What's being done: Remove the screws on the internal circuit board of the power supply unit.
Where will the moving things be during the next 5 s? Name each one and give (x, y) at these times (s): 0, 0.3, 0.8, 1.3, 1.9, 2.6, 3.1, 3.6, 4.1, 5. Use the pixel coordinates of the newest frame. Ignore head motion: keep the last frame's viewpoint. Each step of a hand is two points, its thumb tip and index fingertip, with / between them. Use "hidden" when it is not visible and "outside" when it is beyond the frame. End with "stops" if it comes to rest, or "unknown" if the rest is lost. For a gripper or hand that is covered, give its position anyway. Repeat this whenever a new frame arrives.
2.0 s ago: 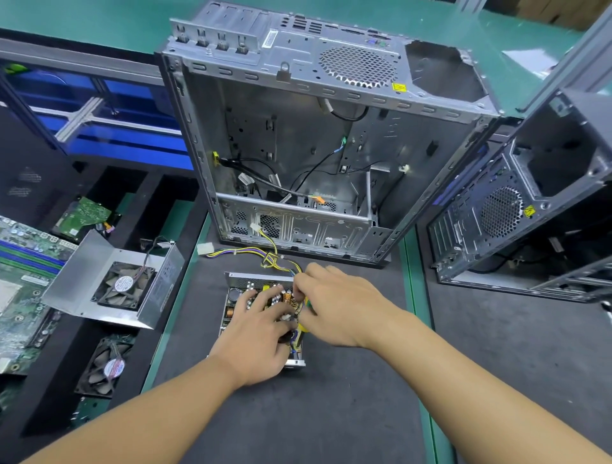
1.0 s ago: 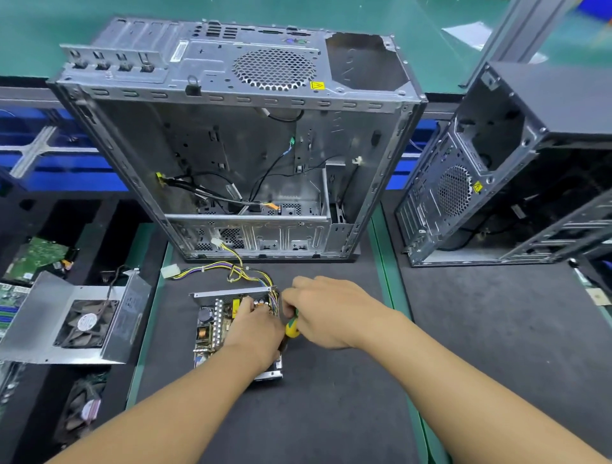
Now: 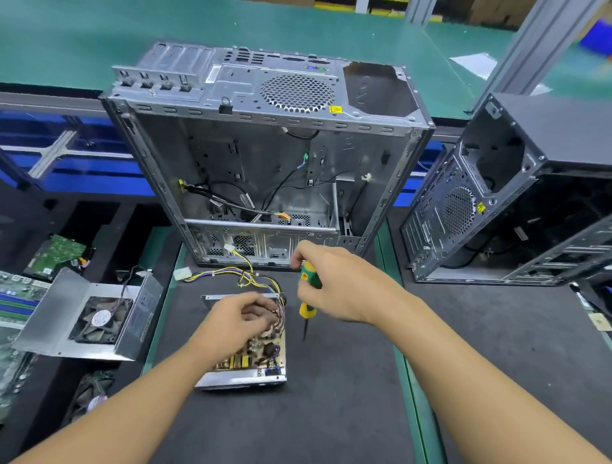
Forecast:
green and yellow screwdriver: (308, 298) (235, 292) (117, 313) outside (28, 320) (224, 337) (292, 333) (313, 312) (326, 328) (362, 346)
left hand: (267, 321)/(275, 314) (224, 319)/(233, 313) (76, 362)/(81, 366) (27, 408)/(34, 407) (64, 352)/(74, 360) (228, 350)/(237, 294) (278, 385)/(269, 300) (281, 351)/(285, 292) (309, 376)/(280, 322) (325, 362)/(310, 350)
right hand: (299, 282)/(296, 268) (215, 268)/(231, 259) (97, 292)/(114, 283) outside (15, 297)/(32, 287) (231, 312)/(242, 306) (294, 313)/(303, 306) (311, 290)/(314, 284) (329, 314)/(328, 306) (366, 321)/(366, 316)

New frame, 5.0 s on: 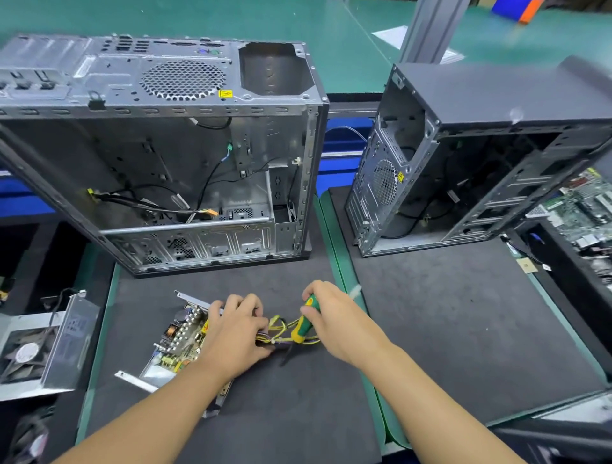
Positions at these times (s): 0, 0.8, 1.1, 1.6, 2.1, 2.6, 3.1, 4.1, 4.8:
open power supply unit with circuit board and wires: (189, 350) (187, 365) (178, 372) (164, 372) (158, 373) (159, 373) (148, 384) (146, 380) (162, 378)
green and yellow screwdriver: (302, 328) (327, 255) (295, 298) (251, 327) (251, 328) (232, 326) (228, 328) (231, 317) hidden
left hand: (276, 350)/(260, 341) (228, 317)/(219, 333) (227, 305)/(205, 332) (224, 306)/(218, 322) (222, 307)/(218, 324) (224, 308)/(221, 322) (221, 312)/(201, 335) (216, 310)/(209, 317) (215, 311)/(186, 335)
right hand: (303, 303)/(304, 298) (361, 226)/(358, 236) (306, 266)/(312, 272) (254, 322)/(255, 315) (254, 324)/(255, 317) (220, 325)/(240, 325) (232, 325)/(230, 321) (242, 315)/(232, 306) (202, 306)/(226, 288)

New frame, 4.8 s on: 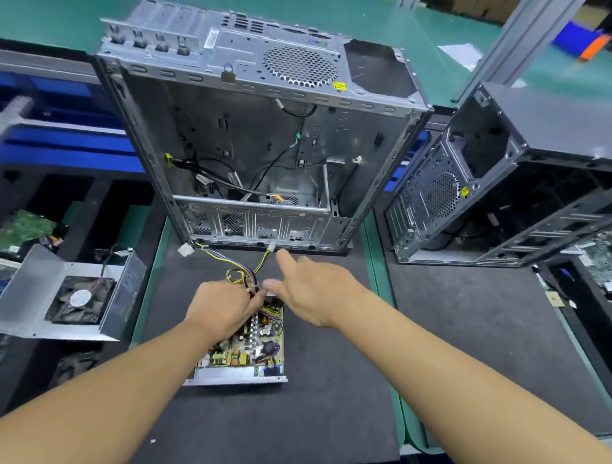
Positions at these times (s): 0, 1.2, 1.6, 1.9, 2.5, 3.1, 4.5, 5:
right hand: (267, 282)/(285, 269) (296, 296)/(283, 281) (292, 290)/(289, 275) (275, 277)/(289, 262) (284, 286)/(284, 274) (286, 294)/(297, 275) (291, 292)/(294, 275) (283, 285)/(302, 273)

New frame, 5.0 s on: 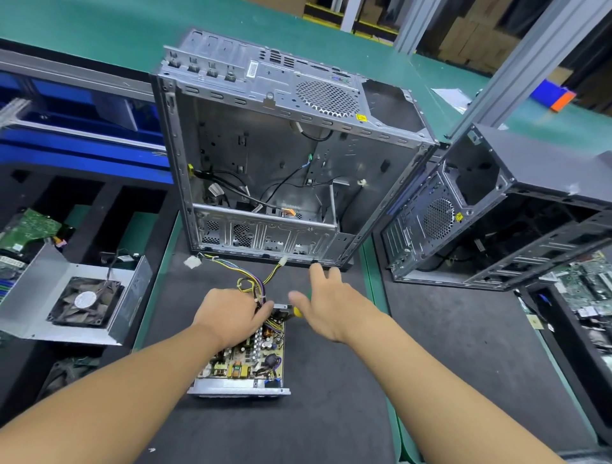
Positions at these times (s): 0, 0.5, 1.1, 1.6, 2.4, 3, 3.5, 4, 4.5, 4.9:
green and yellow screwdriver: (297, 311) (298, 308) (301, 307) (307, 306) (309, 311) (308, 304) (317, 304) (332, 288) (304, 279) (271, 276)
left hand: (273, 299)/(240, 319) (273, 300)/(238, 320) (272, 299)/(235, 321) (271, 299)/(233, 322) (271, 298)/(237, 321) (272, 298)/(236, 321) (272, 299)/(236, 321) (273, 318)/(245, 314) (239, 327)/(233, 310) (229, 319)/(229, 319)
right hand: (295, 293)/(312, 283) (298, 283)/(317, 275) (303, 289)/(306, 280) (314, 295)/(313, 283) (308, 288)/(321, 287) (321, 298)/(313, 288) (326, 293)/(326, 287) (344, 272)/(345, 267) (315, 262)/(318, 255) (285, 259)/(290, 252)

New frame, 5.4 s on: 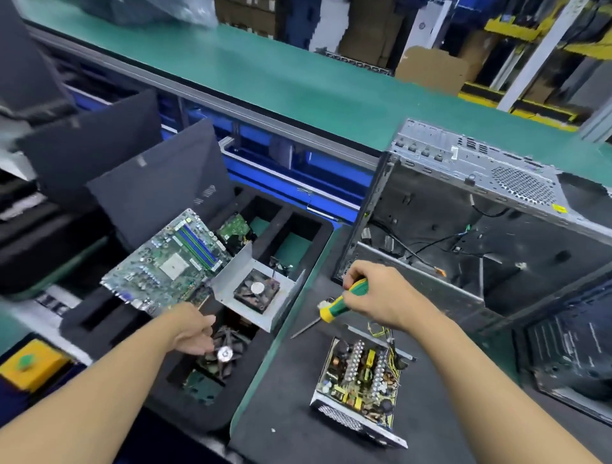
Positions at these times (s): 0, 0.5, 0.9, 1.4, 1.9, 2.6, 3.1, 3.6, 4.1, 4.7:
open power supply unit with circuit board and wires: (361, 385) (361, 385) (361, 385) (365, 387) (383, 378) (386, 376) stops
green and yellow screwdriver: (333, 309) (381, 303) (389, 322) (396, 333) (431, 366) (446, 401) (444, 403) (433, 405) (430, 403) (434, 392)
left hand: (211, 321)/(205, 333) (300, 303)/(303, 299) (329, 340)/(349, 321) (344, 335)/(335, 333) (349, 368)/(343, 364) (384, 409)/(394, 366) (382, 405)/(392, 367) (383, 404)/(395, 368) (401, 399)/(401, 356) (400, 370)/(398, 361)
right hand: (346, 296)/(350, 290) (374, 291)/(390, 282) (381, 316)/(390, 308) (392, 327)/(401, 319) (428, 352)/(438, 345) (443, 389)/(451, 384) (445, 394)/(453, 387) (427, 405)/(431, 393) (430, 396)/(432, 389) (431, 394)/(435, 380)

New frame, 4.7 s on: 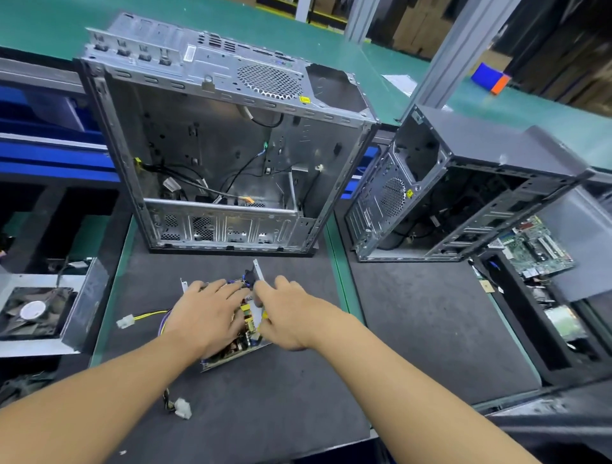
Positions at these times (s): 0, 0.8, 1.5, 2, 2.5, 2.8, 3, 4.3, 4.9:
green and yellow screwdriver: (265, 317) (262, 324) (270, 326) (262, 317) (260, 329) (260, 330) (261, 329) (266, 322) (267, 328)
left hand: (240, 310)/(243, 300) (239, 309)/(247, 300) (238, 308)/(248, 293) (236, 309)/(245, 299) (240, 307)/(250, 291) (239, 307)/(248, 291) (240, 307)/(250, 290) (238, 307)/(246, 297) (243, 307)/(250, 288)
right hand: (261, 320)/(265, 305) (265, 325)/(260, 307) (267, 303)/(276, 289) (264, 317)/(261, 306) (260, 323)/(264, 300) (267, 321)/(263, 298) (249, 320)/(268, 296) (267, 319)/(274, 301) (265, 305)/(281, 297)

